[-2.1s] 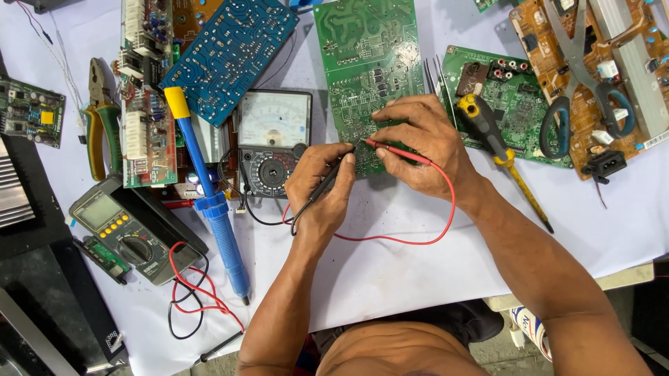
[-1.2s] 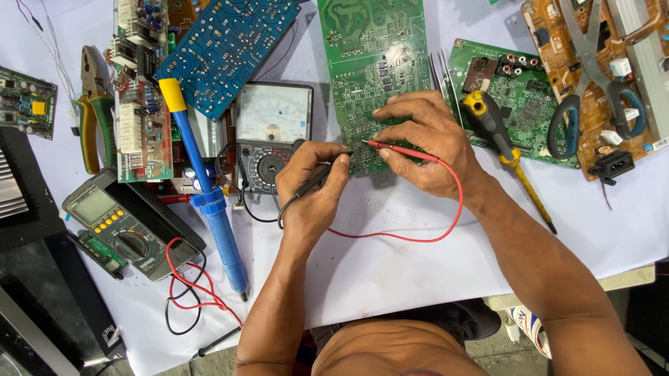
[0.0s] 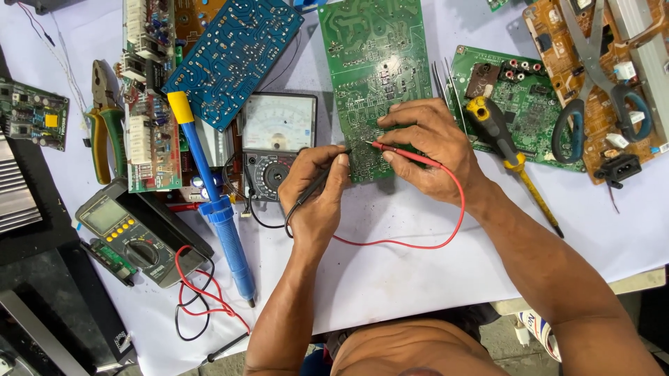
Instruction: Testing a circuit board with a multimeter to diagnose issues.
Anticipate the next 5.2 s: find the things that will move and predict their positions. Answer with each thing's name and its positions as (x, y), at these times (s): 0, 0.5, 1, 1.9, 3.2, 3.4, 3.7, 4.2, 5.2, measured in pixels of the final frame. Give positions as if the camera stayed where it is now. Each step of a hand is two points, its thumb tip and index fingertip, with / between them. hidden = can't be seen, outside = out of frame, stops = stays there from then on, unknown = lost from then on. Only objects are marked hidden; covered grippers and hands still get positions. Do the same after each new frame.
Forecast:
black multimeter probe: (319, 181) (330, 181) (335, 179) (332, 182) (341, 179) (338, 182) stops
left hand: (342, 155)/(342, 153) (353, 155)/(350, 148) (356, 155)/(355, 146) (357, 158)/(358, 150) (364, 155)/(361, 144) (363, 158)/(361, 149) (360, 159)/(361, 152) (362, 157)/(360, 146) (362, 163)/(364, 154)

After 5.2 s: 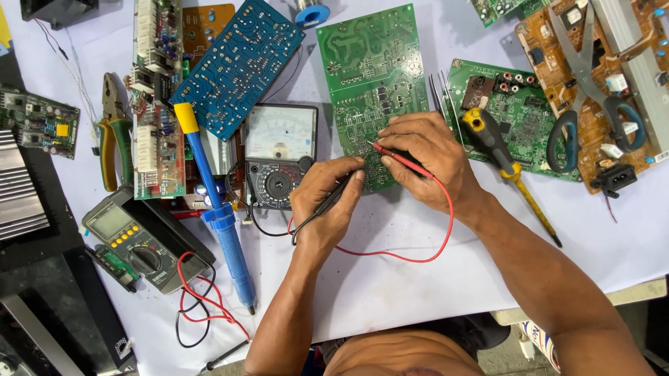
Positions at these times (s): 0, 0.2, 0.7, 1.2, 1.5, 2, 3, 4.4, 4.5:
black multimeter probe: (337, 192) (336, 192) (334, 190) (325, 191) (323, 190) (333, 188) (331, 188) stops
left hand: (359, 172)/(362, 163) (357, 169)/(360, 160) (357, 167)/(356, 158) (348, 167)/(350, 163) (346, 166)/(348, 162) (356, 164)/(352, 154) (355, 168)/(356, 161) (351, 168)/(352, 163) (349, 166)/(350, 163)

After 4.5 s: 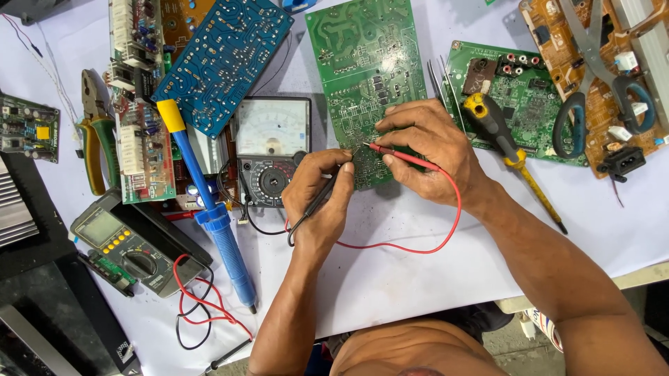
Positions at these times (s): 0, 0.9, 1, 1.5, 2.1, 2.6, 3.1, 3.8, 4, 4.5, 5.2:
red multimeter probe: (405, 157) (403, 153) (399, 164) (398, 163) (401, 163) (406, 165) (404, 166) (410, 163) (410, 163) (408, 166) (386, 188)
black multimeter probe: (326, 188) (320, 187) (318, 188) (317, 190) (314, 186) (314, 187) (315, 186) (320, 188) (319, 188) (325, 192) (318, 214)
left hand: (348, 162)/(349, 158) (342, 162)/(342, 160) (341, 163)/(341, 159) (340, 162)/(341, 160) (342, 163)/(342, 160) (344, 166)/(344, 164) (344, 166)/(344, 164) (352, 171)/(352, 167) (349, 166)/(351, 162) (354, 176)/(353, 169) (337, 185)/(335, 180)
right hand: (380, 156)/(378, 145) (382, 153)/(378, 140) (377, 164)/(375, 153) (376, 162)/(372, 151) (377, 164)/(374, 151) (383, 165)/(380, 160) (379, 166)/(378, 160) (384, 163)/(383, 159) (383, 164)/(382, 158) (384, 166)/(383, 160) (366, 185)/(364, 178)

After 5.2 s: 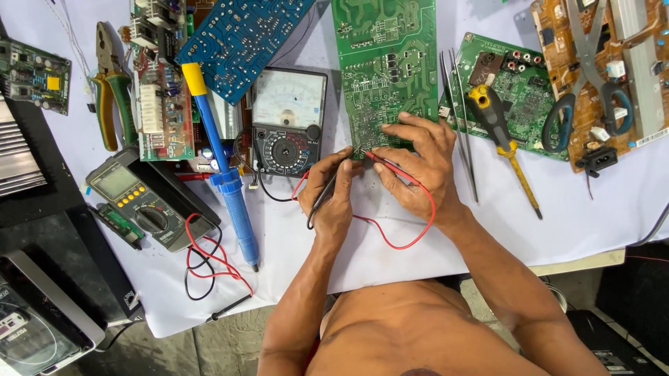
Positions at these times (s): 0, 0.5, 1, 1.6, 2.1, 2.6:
red multimeter probe: (392, 167) (380, 156) (384, 156) (384, 152) (402, 204) (282, 178)
black multimeter probe: (328, 186) (328, 184) (328, 180) (325, 178) (361, 206) (321, 187)
left hand: (348, 161)/(346, 157) (342, 160)/(339, 156) (344, 159)/(339, 153) (336, 162)/(331, 149) (366, 185)/(380, 166) (315, 182)/(329, 176)
right hand: (374, 163)/(373, 156) (365, 149)/(366, 141) (368, 148)/(369, 140) (365, 147)/(367, 135) (379, 200)/(384, 181) (473, 169)/(469, 150)

